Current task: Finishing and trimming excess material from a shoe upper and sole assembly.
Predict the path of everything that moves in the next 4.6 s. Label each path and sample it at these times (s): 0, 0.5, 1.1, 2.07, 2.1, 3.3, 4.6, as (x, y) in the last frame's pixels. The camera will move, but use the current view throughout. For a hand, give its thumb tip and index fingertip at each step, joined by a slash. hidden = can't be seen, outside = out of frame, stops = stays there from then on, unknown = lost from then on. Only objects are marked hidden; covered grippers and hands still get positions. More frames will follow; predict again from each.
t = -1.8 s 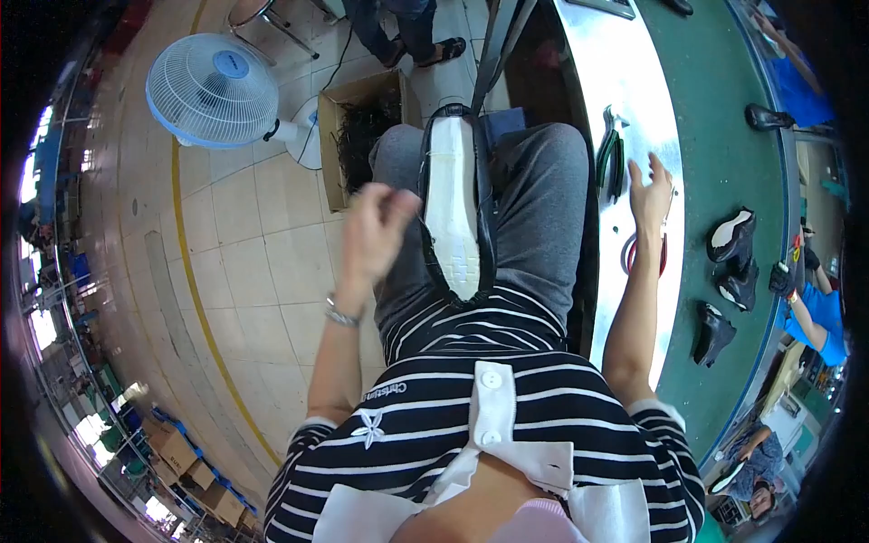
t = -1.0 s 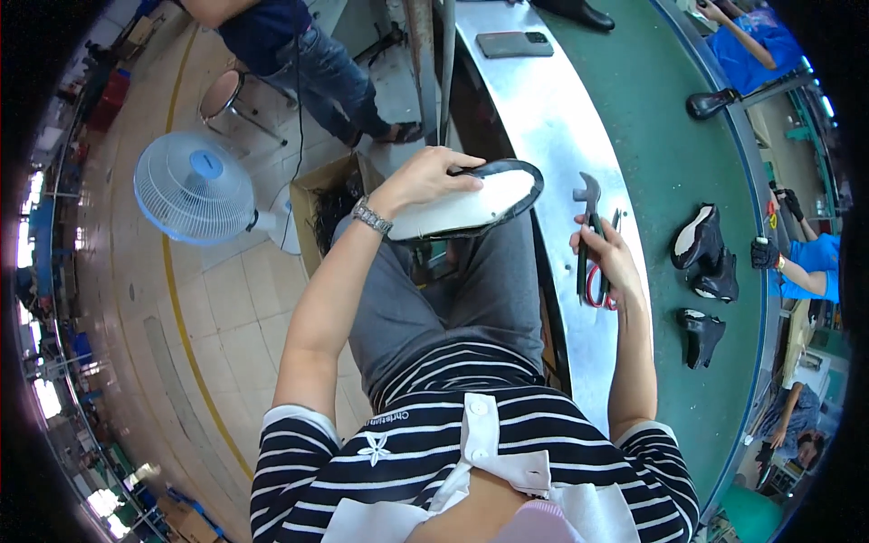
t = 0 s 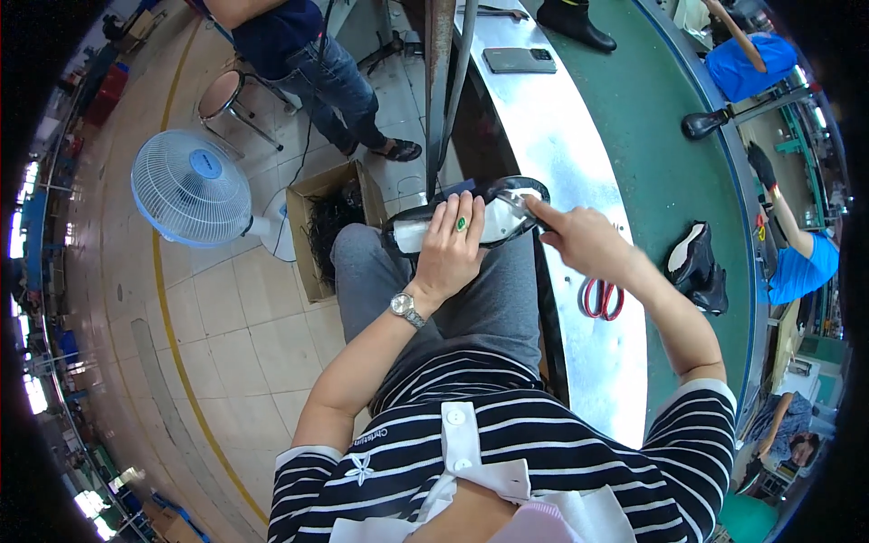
black ankle boot with white insole: (468, 217) (472, 215) (469, 215) (462, 211) (462, 212) (471, 230) (434, 283)
green-handled lasting pliers: (532, 214) (526, 194) (519, 197) (494, 189) (482, 206) (526, 214) (442, 301)
left hand: (476, 245)/(479, 198) (482, 241)/(483, 193) (480, 237)/(480, 191) (450, 228)/(444, 193) (449, 230)/(445, 196) (434, 269)/(393, 195) (410, 271)/(410, 237)
right hand: (549, 235)/(531, 195) (524, 206)/(522, 165) (524, 210)/(518, 166) (501, 227)/(489, 176) (497, 229)/(487, 177) (526, 211)/(526, 176) (473, 318)/(423, 288)

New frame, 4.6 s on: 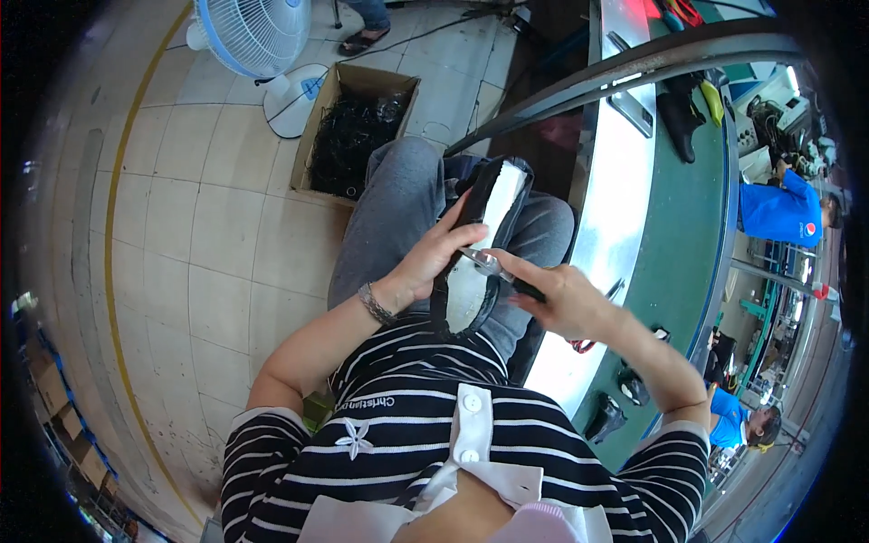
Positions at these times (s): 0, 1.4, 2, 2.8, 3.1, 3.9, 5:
green-handled lasting pliers: (508, 276) (490, 239) (476, 262) (434, 331) (444, 327) (444, 346) (580, 280)
left hand: (482, 226)/(480, 191) (457, 251)/(455, 216) (431, 251)/(451, 228) (432, 311)/(429, 240) (455, 305)/(450, 248) (460, 336)/(451, 251) (487, 268)/(472, 210)
right hand: (519, 304)/(492, 252) (498, 258)/(487, 203) (488, 285)/(470, 228) (467, 339)/(424, 317) (468, 343)/(426, 319) (478, 354)/(434, 340) (569, 285)/(581, 258)

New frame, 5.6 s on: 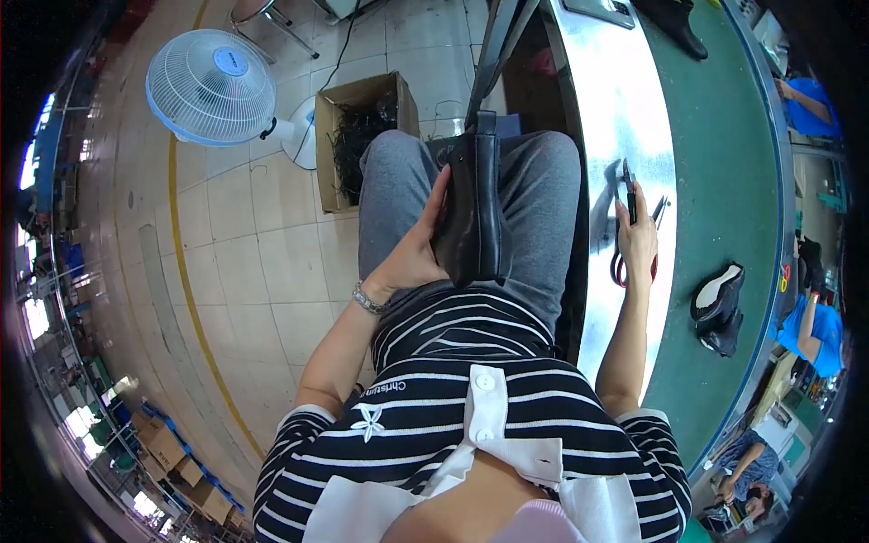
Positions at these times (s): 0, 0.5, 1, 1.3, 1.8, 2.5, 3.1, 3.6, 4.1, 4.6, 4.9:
black ankle boot with white insole: (472, 210) (486, 220) (472, 245) (468, 240) (472, 255) (463, 225) (441, 217) (670, 173) (728, 219) stops
green-handled lasting pliers: (629, 197) (634, 207) (623, 193) (609, 226) (528, 308) (575, 240) (611, 227) stops
left hand: (468, 280)/(441, 169) (476, 296)/(463, 188) (486, 207)/(481, 205) (476, 202)/(472, 212) (484, 214)/(479, 212) (471, 183)/(473, 192) (386, 147)/(432, 154) (464, 103)/(458, 70) (416, 144)/(408, 115) (415, 146)/(399, 133) (414, 142)/(398, 131)
right hand: (621, 204)/(637, 185) (550, 238)/(555, 183) (612, 194)/(632, 182) (602, 207)/(602, 206) (505, 291)/(535, 338) (558, 217)/(560, 248) (493, 282)/(502, 205) (668, 218)/(692, 199) (701, 176)/(699, 169) outside (676, 24)/(685, 26)

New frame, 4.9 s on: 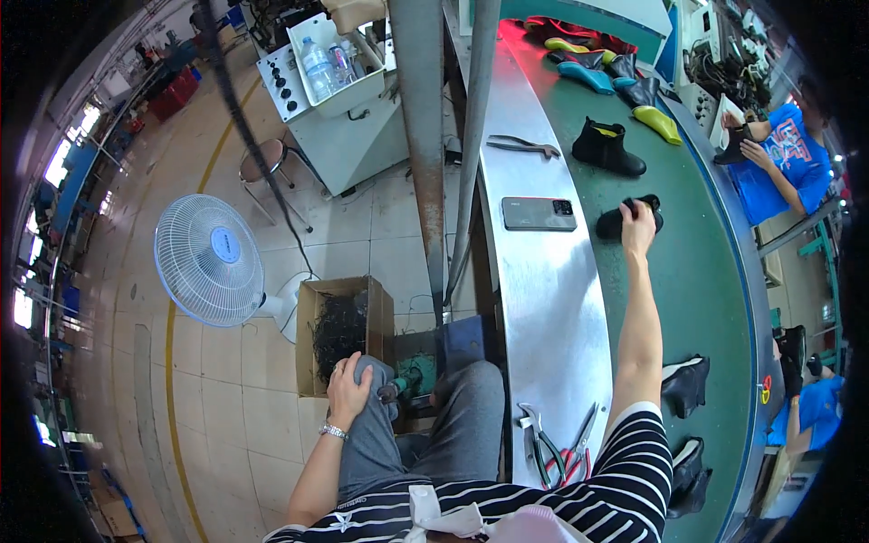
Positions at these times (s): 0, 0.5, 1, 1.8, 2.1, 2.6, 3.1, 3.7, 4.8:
black ankle boot with white insole: (629, 220) (591, 404) (419, 449) (380, 453) (384, 452) (381, 451) (380, 454) (382, 452) (373, 458)
green-handled lasting pliers: (542, 443) (542, 443) (542, 443) (496, 464) (418, 451) (409, 435) (422, 429) (404, 399) (538, 414)
left hand: (367, 369)/(356, 355) (469, 457)/(478, 386) (408, 507)/(405, 430) (375, 433)/(382, 410) (370, 419)/(365, 385) (370, 398)/(372, 382) (361, 411)/(365, 395) (363, 409)/(371, 396) (347, 411)/(366, 390)
right hand: (622, 203)/(633, 200) (655, 333)/(645, 337) (479, 418)/(468, 396) (478, 473)/(490, 440) (411, 466)/(414, 420) (394, 443)/(400, 406) (421, 453)/(415, 406) (398, 425)/(390, 377) (573, 460)/(593, 448)

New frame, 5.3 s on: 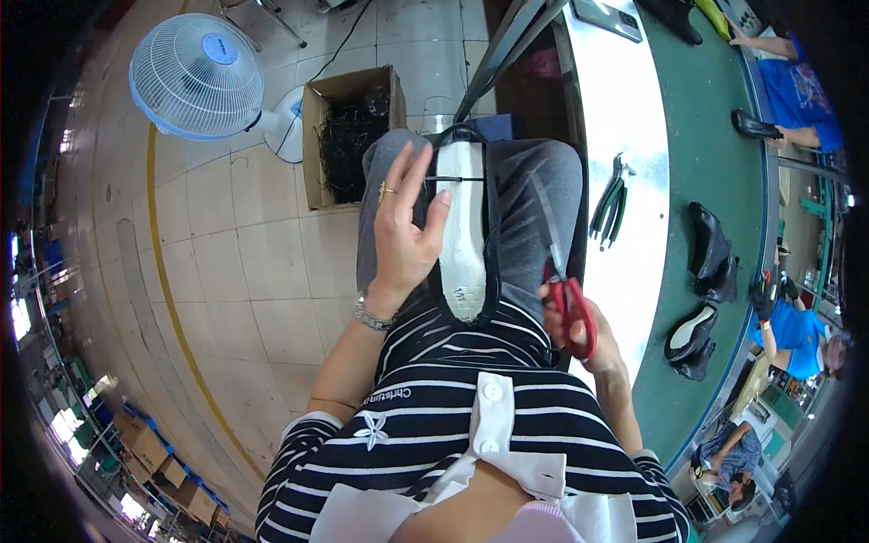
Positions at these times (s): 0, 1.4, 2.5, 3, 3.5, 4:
black ankle boot with white insole: (463, 228) (466, 229) (395, 162) (446, 225) (516, 199) (538, 162)
green-handled lasting pliers: (612, 200) (615, 191) (551, 218) (564, 243) (615, 240) (601, 201)
red-handled scissors: (563, 285) (654, 267) stops
left hand: (447, 194)/(431, 151) (426, 191)/(419, 173) (415, 244)/(361, 142) (456, 211)/(448, 189) (547, 191)/(566, 176) (560, 138)/(555, 113)
right hand: (569, 331)/(541, 292) (604, 183)/(633, 181) (559, 210)/(544, 192) (559, 232)/(554, 212) (605, 232)/(606, 209) (596, 213)/(597, 175)

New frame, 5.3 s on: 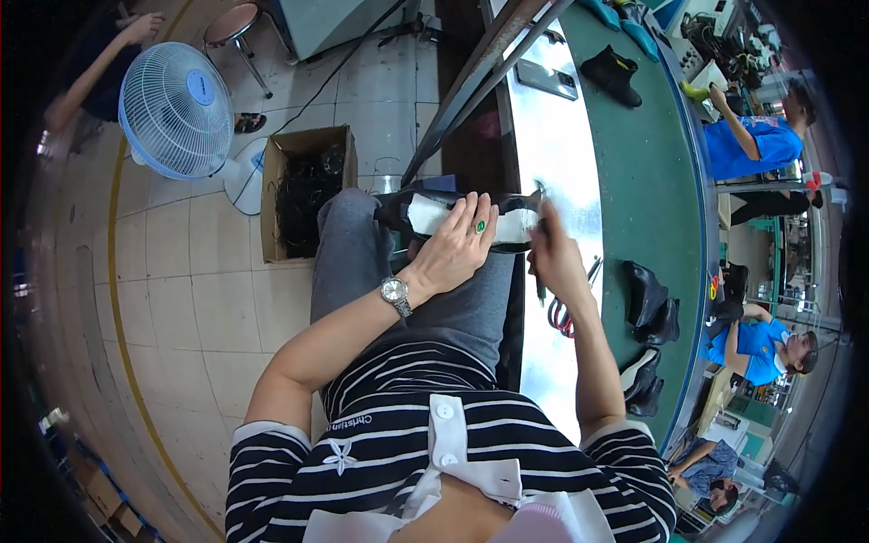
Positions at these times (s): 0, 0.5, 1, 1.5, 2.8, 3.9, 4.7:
black ankle boot with white insole: (464, 221) (462, 220) (461, 220) (466, 208) (384, 263) (409, 280) (408, 281)
green-handled lasting pliers: (539, 233) (538, 209) (514, 209) (477, 214) (456, 275) (416, 222) (405, 261)
left hand: (477, 240)/(491, 207) (480, 236)/(487, 209) (450, 217)/(456, 180) (451, 232)/(456, 196) (364, 252)/(355, 253) (409, 256)/(402, 219) (386, 277)/(396, 250)
right hand: (533, 235)/(544, 205) (519, 233)/(535, 186) (513, 233)/(518, 180) (486, 235)/(493, 180) (462, 300)/(451, 260) (425, 234)/(390, 189) (424, 281)/(389, 233)

